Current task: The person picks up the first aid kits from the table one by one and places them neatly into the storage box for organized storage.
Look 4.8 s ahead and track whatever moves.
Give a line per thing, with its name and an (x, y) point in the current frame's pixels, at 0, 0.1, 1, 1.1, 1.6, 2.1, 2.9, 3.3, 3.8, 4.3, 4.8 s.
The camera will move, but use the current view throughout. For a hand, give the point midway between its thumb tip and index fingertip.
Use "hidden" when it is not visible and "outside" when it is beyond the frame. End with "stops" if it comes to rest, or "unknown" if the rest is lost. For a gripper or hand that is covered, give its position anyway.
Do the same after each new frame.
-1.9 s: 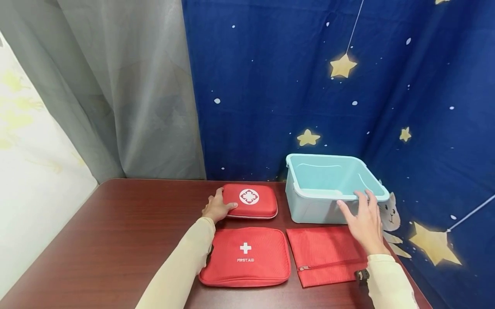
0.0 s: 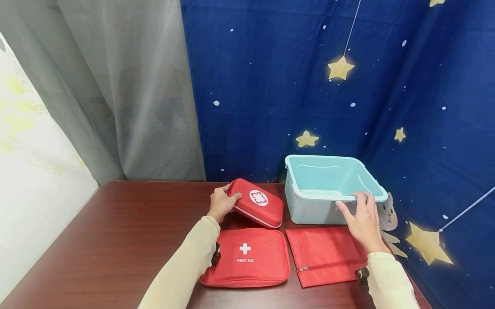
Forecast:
small red hard-shell first aid case: (256, 202) (255, 199) (248, 177) (247, 175) (250, 166) (263, 160) (285, 161) (289, 162) (293, 161) (294, 163) (297, 164)
left hand: (229, 188) (228, 186) (217, 174) (217, 173) (219, 165) (232, 159) (253, 158) (258, 159) (261, 158) (263, 159) (266, 158)

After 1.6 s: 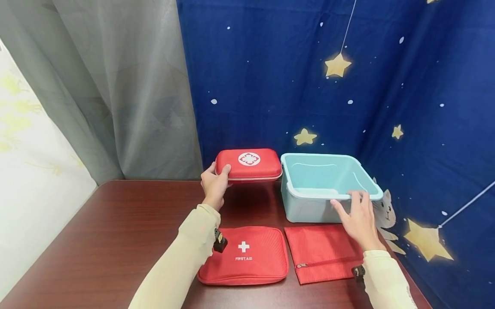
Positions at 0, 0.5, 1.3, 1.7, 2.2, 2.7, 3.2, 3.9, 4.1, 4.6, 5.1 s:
small red hard-shell first aid case: (248, 164) (261, 158) (283, 159) (286, 160) (291, 160) (292, 161) (295, 162) (301, 164) (303, 166) (309, 172) (308, 174)
left hand: (217, 163) (229, 157) (251, 157) (255, 157) (258, 156) (260, 157) (264, 156) (271, 157) (275, 158) (283, 159) (286, 160)
right hand: (337, 199) (337, 198) (338, 197) (342, 194) (345, 195) stops

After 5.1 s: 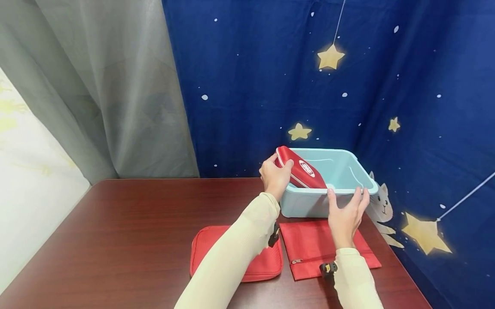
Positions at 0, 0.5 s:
left hand: (279, 156) (256, 160)

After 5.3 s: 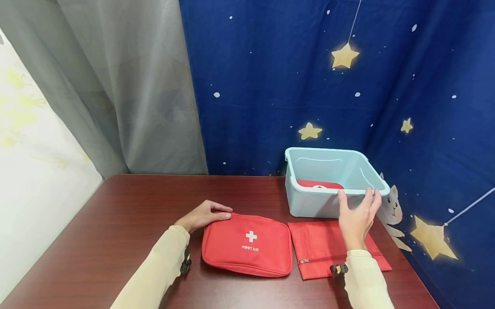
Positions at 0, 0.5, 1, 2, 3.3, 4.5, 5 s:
red soft first aid bag with white cross: (248, 245) (248, 244) (248, 243) (244, 224) (249, 188) (278, 164) (288, 162)
left hand: (226, 215) (226, 218) (227, 212) (220, 195) (217, 164) (243, 144) (255, 140)

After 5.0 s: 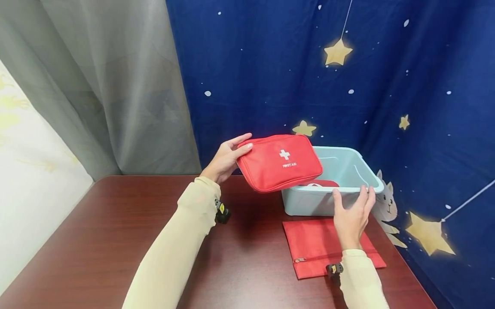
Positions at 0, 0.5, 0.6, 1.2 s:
red soft first aid bag with white cross: (282, 161) (290, 161) (291, 162) (297, 162)
left hand: (247, 139) (256, 137) (258, 137) (266, 136)

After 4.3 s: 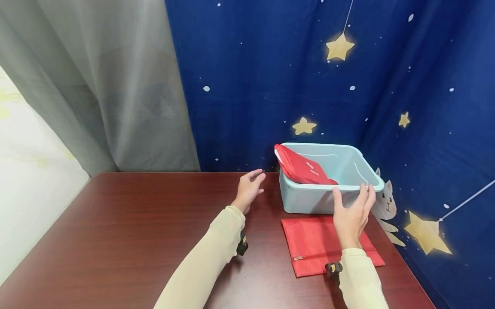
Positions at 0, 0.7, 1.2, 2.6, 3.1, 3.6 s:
left hand: (260, 172) (269, 194) (277, 206) (296, 228) (296, 232) (294, 227)

